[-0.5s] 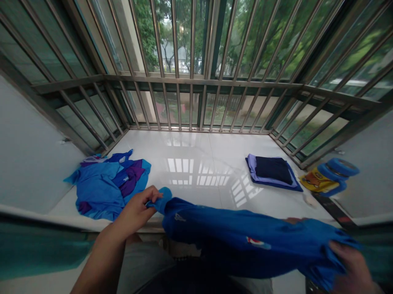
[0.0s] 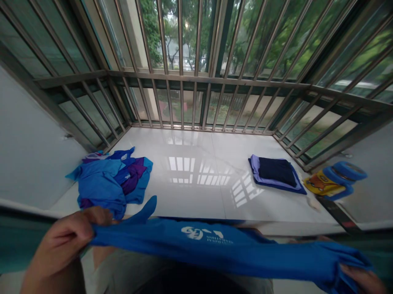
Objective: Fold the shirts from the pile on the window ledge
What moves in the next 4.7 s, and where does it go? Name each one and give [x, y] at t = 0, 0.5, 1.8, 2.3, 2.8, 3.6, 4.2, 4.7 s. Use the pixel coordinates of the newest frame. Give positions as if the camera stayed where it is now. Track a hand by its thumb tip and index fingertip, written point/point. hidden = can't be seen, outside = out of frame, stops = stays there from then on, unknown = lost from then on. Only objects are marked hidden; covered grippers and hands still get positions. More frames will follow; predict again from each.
blue T-shirt with white logos: [221, 249] [202, 190] [199, 194] [198, 194] [199, 194] [199, 194] [198, 194] [191, 191]
right hand: [317, 255]/[304, 239] [257, 128]/[256, 127] [234, 225]/[233, 225] [219, 195]/[220, 185] [242, 180]/[248, 179] [225, 192]/[224, 184] [238, 194]/[238, 187] [238, 195]/[236, 188]

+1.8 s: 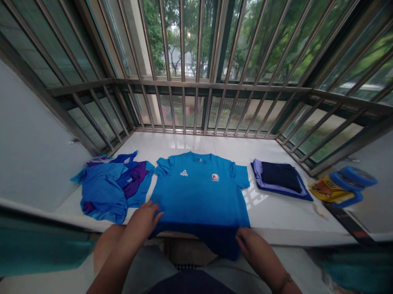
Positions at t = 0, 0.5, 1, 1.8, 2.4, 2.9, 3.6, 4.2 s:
blue T-shirt with white logos: [200, 198] [200, 199] [201, 199] [201, 199] [200, 198] [192, 195] stops
left hand: [163, 209]/[163, 208] [197, 191]/[196, 180] [197, 192]/[195, 180] [197, 192]/[195, 180] [197, 191]/[196, 181] [215, 185]/[214, 185] [212, 183]/[210, 185] [214, 182]/[212, 183]
right hand: [237, 232]/[235, 232] [221, 201]/[222, 189] [245, 185]/[251, 183] [228, 197]/[226, 189] [241, 199]/[240, 192] [240, 201]/[239, 193] [232, 193]/[232, 184] [224, 180]/[225, 171]

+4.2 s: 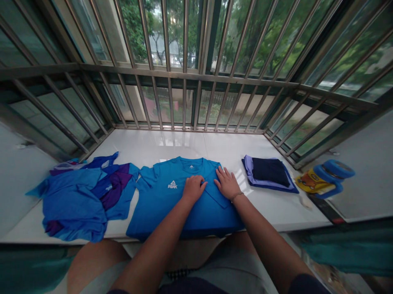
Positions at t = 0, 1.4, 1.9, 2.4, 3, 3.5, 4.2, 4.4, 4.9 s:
blue T-shirt with white logos: [181, 197] [191, 199] [191, 201] [192, 201] [200, 200] [199, 201] [191, 204] stops
left hand: [205, 182]/[203, 182] [160, 183]/[158, 182] [146, 184]/[145, 190] [156, 208]/[158, 196] [149, 205]/[155, 197] [145, 205]/[156, 197] [143, 202]/[151, 195] stops
right hand: [216, 178]/[217, 169] [221, 191]/[222, 180] [221, 191]/[223, 180] [222, 191]/[223, 180] [165, 202]/[162, 201] [164, 204]/[167, 205] [162, 165]/[166, 162] [164, 165]/[166, 162] [173, 188]/[172, 189]

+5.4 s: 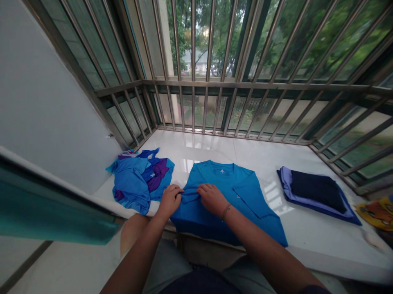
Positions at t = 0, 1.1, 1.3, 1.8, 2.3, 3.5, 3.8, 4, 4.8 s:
blue T-shirt with white logos: [226, 204] [220, 202] stops
left hand: [178, 194]/[185, 192] [187, 190]/[188, 189] [198, 183]/[202, 178] [200, 175]/[196, 165] [200, 175]/[204, 170] [191, 164]/[191, 164] [192, 163]/[193, 163] [198, 169]/[199, 169] [213, 184]/[211, 185]
right hand: [202, 197]/[196, 194] [224, 198]/[223, 192] [234, 200]/[233, 191] [238, 204]/[236, 192] [238, 204]/[236, 192] [214, 180]/[215, 179] [222, 182]/[223, 183] [226, 190]/[227, 194] [231, 187]/[233, 189]

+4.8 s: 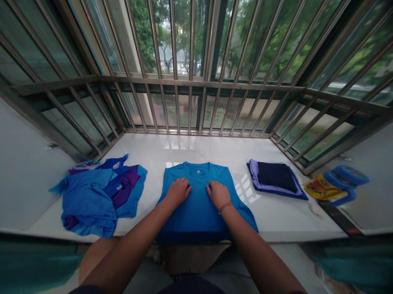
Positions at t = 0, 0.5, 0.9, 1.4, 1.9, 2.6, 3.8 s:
left hand: [190, 186]/[189, 187] [169, 170]/[164, 171] [171, 170]/[166, 169] [164, 173]/[160, 173] [161, 183]/[161, 182] [168, 178]/[167, 176] [178, 192]/[179, 183]
right hand: [208, 186]/[210, 188] [227, 170]/[228, 168] [228, 168]/[228, 168] [238, 171]/[239, 172] [241, 192]/[241, 193] [227, 180]/[225, 177] [219, 199]/[217, 187]

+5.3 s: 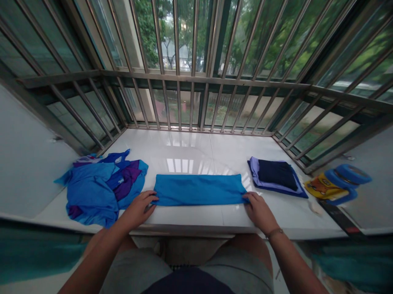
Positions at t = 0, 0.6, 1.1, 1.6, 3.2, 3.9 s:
blue T-shirt with white logos: [199, 189] [204, 190] [184, 191] [184, 189] [202, 188] [207, 186]
left hand: [154, 205]/[159, 201] [161, 187]/[165, 186] [163, 176]/[167, 181] [169, 171]/[167, 169] [176, 180]/[176, 173] [170, 174]/[167, 174]
right hand: [249, 203]/[242, 198] [246, 180]/[247, 182] [164, 204]/[159, 200] [166, 201]/[160, 197] [234, 173]/[237, 172] [235, 170]/[237, 169]

